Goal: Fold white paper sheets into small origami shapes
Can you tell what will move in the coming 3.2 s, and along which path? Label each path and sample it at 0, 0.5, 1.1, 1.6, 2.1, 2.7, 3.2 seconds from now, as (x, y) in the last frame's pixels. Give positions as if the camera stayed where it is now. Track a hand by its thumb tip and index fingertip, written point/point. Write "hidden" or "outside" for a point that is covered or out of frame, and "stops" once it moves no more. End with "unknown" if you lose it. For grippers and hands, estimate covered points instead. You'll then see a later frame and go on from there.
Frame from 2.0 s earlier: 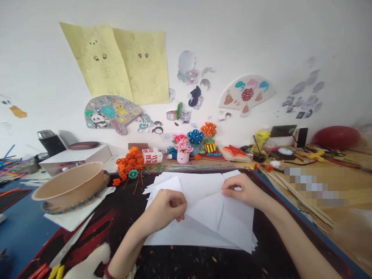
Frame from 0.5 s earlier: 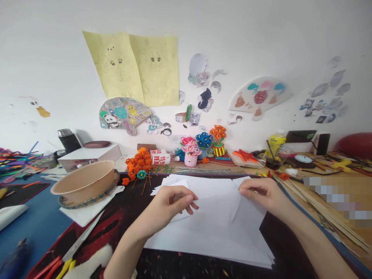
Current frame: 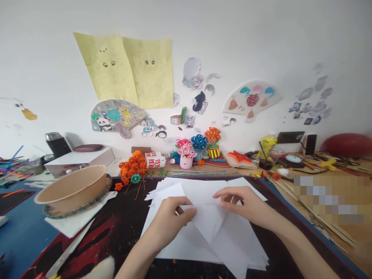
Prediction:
creased white paper sheet: (218, 225) (216, 231) (205, 209) (208, 209) (216, 222) (220, 231) (206, 178)
left hand: (197, 211)/(196, 220) (201, 210)/(206, 218) (177, 189)/(178, 196) (184, 192)/(184, 199) (191, 200)/(192, 203) (193, 207)/(196, 211) (188, 192)/(185, 194)
right hand: (220, 204)/(214, 202) (211, 211)/(211, 217) (227, 192)/(227, 198) (219, 193)/(215, 188) (215, 199)/(215, 201) (213, 204)/(215, 209) (225, 182)/(221, 183)

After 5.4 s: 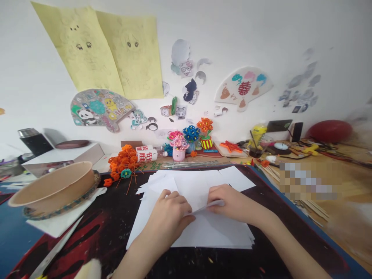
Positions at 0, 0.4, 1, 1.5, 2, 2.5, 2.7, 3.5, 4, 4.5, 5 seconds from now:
creased white paper sheet: (201, 206) (199, 197) stops
left hand: (192, 216)/(191, 218) (186, 202)/(183, 214) (186, 208)/(200, 206) (188, 210)/(198, 205) (176, 217)/(185, 207) (178, 220)/(189, 209) (177, 221)/(189, 212) (181, 219)/(189, 214) (191, 226)/(199, 211) (191, 228)/(201, 210) (191, 226)/(202, 210)

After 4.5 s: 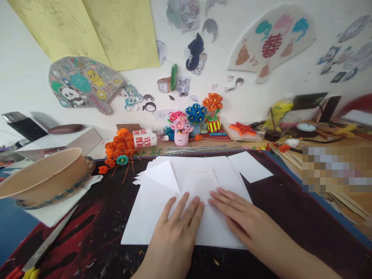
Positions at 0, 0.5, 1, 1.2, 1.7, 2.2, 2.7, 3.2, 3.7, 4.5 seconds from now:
creased white paper sheet: (200, 188) (200, 188) (200, 189) (200, 187) (200, 189) (201, 189) (202, 190) (202, 190) (202, 190) (204, 197)
left hand: (192, 225)/(204, 205) (192, 224)/(206, 205) (196, 222)/(206, 206) (196, 211)/(205, 204) (201, 211)/(207, 204) (201, 219)/(208, 205) (200, 223)/(208, 205) (199, 220)/(207, 205) (194, 215)/(206, 207) (201, 225)/(204, 225)
right hand: (229, 214)/(210, 199) (237, 213)/(212, 203) (233, 215)/(214, 205) (227, 206)/(214, 198) (226, 208)/(213, 203) (225, 216)/(212, 206) (244, 212)/(225, 207) (241, 214)/(221, 206) (240, 211)/(223, 205) (228, 217)/(217, 215)

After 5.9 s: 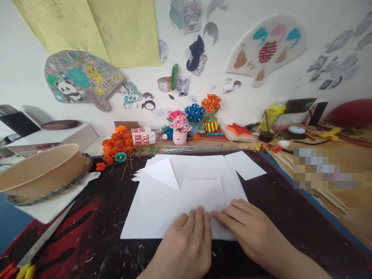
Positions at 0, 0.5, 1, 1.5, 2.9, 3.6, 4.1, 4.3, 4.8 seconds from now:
creased white paper sheet: (205, 195) (205, 198) (204, 197) (204, 199) (200, 196) (200, 198) (197, 196) stops
left hand: (205, 234)/(210, 216) (205, 237)/(210, 216) (203, 236)/(211, 214) (188, 234)/(187, 231) (201, 215)/(194, 220) (185, 221)/(177, 224) (181, 221)/(174, 225) stops
right hand: (229, 219)/(213, 216) (226, 227)/(216, 220) (226, 226)/(218, 226) (230, 224)/(231, 237) (209, 210)/(208, 207) (210, 209)/(210, 208) (206, 218)/(216, 213) (210, 216)/(220, 213) (229, 217)/(242, 214)

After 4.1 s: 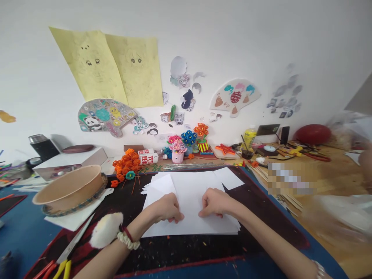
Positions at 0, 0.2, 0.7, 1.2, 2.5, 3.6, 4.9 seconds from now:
creased white paper sheet: (193, 201) (192, 200) (194, 200) (193, 199) (180, 192) (179, 223) (180, 226)
left hand: (183, 220)/(177, 223) (182, 220)/(177, 223) (182, 220)/(176, 223) (177, 216)/(174, 220) (165, 182)/(160, 189) (179, 210)/(178, 212) (181, 203)/(182, 212)
right hand: (201, 218)/(207, 214) (203, 217)/(210, 214) (217, 217)/(225, 213) (205, 211)/(216, 210) (203, 179)/(188, 176) (183, 208)/(185, 212) (183, 204)/(185, 210)

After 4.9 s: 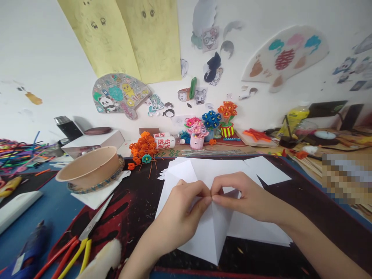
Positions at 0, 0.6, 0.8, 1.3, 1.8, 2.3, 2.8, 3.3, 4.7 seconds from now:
creased white paper sheet: (209, 229) (209, 232) (209, 232) (212, 220) (211, 222) (211, 223) (210, 211) (210, 211) (212, 217)
left hand: (210, 197)/(211, 209) (212, 197)/(212, 208) (212, 197)/(213, 208) (203, 191)/(200, 201) (196, 195)/(193, 205) (195, 197)/(192, 208) (196, 198)/(187, 209) (190, 195)/(188, 209) (194, 209)/(188, 224)
right hand: (212, 199)/(215, 206) (213, 199)/(214, 205) (214, 199)/(215, 205) (219, 187)/(225, 196) (213, 188)/(212, 184) (214, 188)/(212, 184) (218, 184)/(216, 179) (219, 186)/(221, 191) (223, 199)/(221, 192)

